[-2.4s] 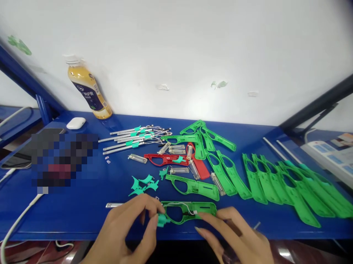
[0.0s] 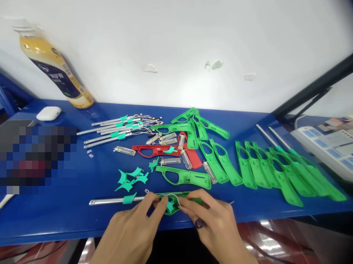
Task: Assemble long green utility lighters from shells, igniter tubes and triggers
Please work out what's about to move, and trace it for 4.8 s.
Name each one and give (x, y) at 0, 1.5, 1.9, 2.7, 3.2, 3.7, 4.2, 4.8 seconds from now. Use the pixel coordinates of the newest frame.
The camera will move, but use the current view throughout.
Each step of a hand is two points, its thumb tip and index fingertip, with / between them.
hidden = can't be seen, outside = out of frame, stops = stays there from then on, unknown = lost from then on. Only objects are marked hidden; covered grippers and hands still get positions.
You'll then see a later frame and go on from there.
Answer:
metal igniter tube with teal sleeve: (120, 200) (115, 204) (116, 203) (121, 201) (122, 199) (122, 198) (127, 196) (130, 195)
teal plastic trigger: (170, 207) (173, 207) (174, 206) (175, 199) (176, 200) (177, 198) stops
small dark-handled screwdriver: (200, 223) (204, 217) (204, 217) (206, 212) (208, 213) (209, 214) (206, 216) (205, 219)
left hand: (138, 219)/(163, 201) (153, 207)/(168, 202) (156, 206)/(169, 200) (154, 202)/(170, 193) (158, 200)/(170, 196) (154, 199)/(170, 193) (153, 198)/(174, 192) (154, 196)/(173, 191)
right hand: (188, 206)/(177, 202) (187, 206)/(181, 202) (189, 203)/(182, 206) (190, 200)/(184, 200) (192, 199)/(186, 201) (189, 202)/(186, 203) (192, 203)/(187, 200) (192, 204)/(187, 200)

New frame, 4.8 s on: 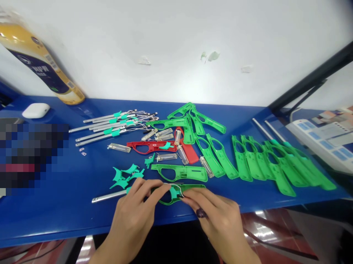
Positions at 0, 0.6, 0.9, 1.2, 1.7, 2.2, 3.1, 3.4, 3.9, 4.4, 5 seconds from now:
green lighter shell half: (181, 192) (179, 192) (179, 192) (179, 192) (178, 194) (178, 194) (180, 198) stops
metal igniter tube with teal sleeve: (122, 193) (120, 192) (119, 192) (118, 193) (117, 197) (118, 197) (118, 200) (118, 201) (116, 205) stops
teal plastic trigger: (174, 193) (172, 193) (172, 194) (172, 193) (171, 194) (171, 194) (172, 199) stops
small dark-handled screwdriver: (201, 213) (198, 214) (198, 220) (195, 221) (199, 216) (201, 217) (204, 219) (204, 219) (199, 207) (199, 210) (200, 212)
left hand: (150, 192)/(169, 187) (158, 200)/(168, 190) (165, 203)/(168, 190) (166, 204)/(169, 192) (136, 197)/(146, 186) (124, 199)/(148, 189) (124, 201)/(149, 194) (123, 206)/(147, 193) (143, 206)/(152, 198) (142, 199)/(155, 187) (135, 201)/(157, 191)
right hand: (189, 199)/(183, 196) (193, 199)/(180, 195) (187, 203)/(180, 193) (185, 204)/(179, 194) (198, 200)/(181, 195) (206, 202)/(180, 196) (207, 205)/(182, 202) (206, 204)/(182, 202) (191, 192)/(178, 184) (203, 193)/(177, 193) (199, 191)/(176, 193)

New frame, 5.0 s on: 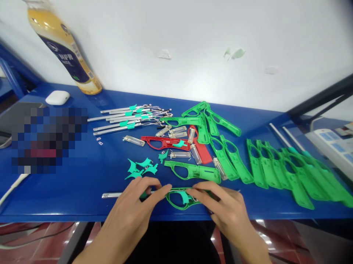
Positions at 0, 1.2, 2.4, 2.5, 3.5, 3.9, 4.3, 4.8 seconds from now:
metal igniter tube with teal sleeve: (133, 194) (133, 193) (149, 201) stops
clear fuel tank: (196, 154) (196, 154) (195, 154) (194, 156) (239, 149) (209, 168) (181, 190) (179, 187)
small metal valve lever: (156, 182) (156, 182) hidden hidden (156, 172) (162, 172) (160, 192) (163, 189)
small dark-handled screwdriver: (214, 212) (214, 215) (211, 159) (205, 160) (271, 163) (239, 199) (208, 219) (202, 214)
left hand: (148, 194)/(171, 187) (140, 191)/(154, 184) (140, 182)/(156, 183) (138, 184)/(156, 182) (151, 176)/(157, 175) (159, 173)/(158, 173) (165, 191)/(164, 186) (165, 187)/(164, 186)
right hand: (213, 191)/(189, 191) (212, 192)/(190, 192) (198, 152)/(201, 152) (195, 152)/(199, 151) (241, 141)/(221, 140) (213, 176)/(203, 170) (195, 196)/(172, 193) (189, 192)/(164, 185)

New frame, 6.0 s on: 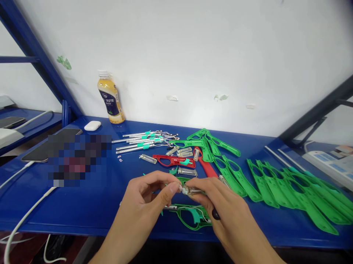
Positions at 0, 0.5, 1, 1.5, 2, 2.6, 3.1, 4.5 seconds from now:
green lighter shell half: (201, 216) (201, 216) (201, 216) (201, 216) (201, 216) (211, 217) (209, 218) (208, 224)
metal igniter tube with teal sleeve: (168, 207) (168, 207) (168, 207) hidden hidden (146, 203) (146, 203) (143, 206)
clear fuel tank: (192, 191) (190, 192) (190, 194) (189, 200) (203, 194) (220, 207) (218, 208) (219, 211)
small metal valve lever: (180, 188) (180, 191) (181, 192) (180, 199) (189, 193) (207, 205) (208, 206) hidden
small dark-handled screwdriver: (216, 214) (213, 213) (214, 214) (214, 218) (236, 219) (244, 223) (243, 225) (243, 235)
left hand: (183, 181)/(180, 191) (182, 181)/(179, 195) (183, 186)/(177, 199) (178, 193)/(176, 209) (186, 193)/(183, 210) (199, 203)/(206, 202) (196, 205)/(205, 209) (193, 218)/(206, 209)
right hand: (205, 200)/(181, 184) (205, 199)/(186, 194) (210, 201)/(190, 197) (202, 201)/(182, 198) (216, 197)/(198, 193) (227, 207)/(211, 202) (226, 209)/(213, 204) (229, 217)/(212, 206)

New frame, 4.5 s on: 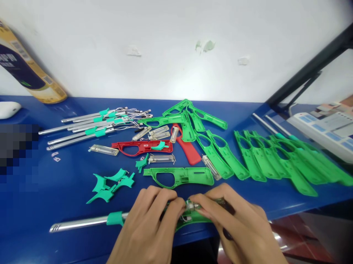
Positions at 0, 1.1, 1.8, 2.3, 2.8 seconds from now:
metal igniter tube with teal sleeve: (95, 221) (105, 204) (103, 204) (99, 210) (96, 216)

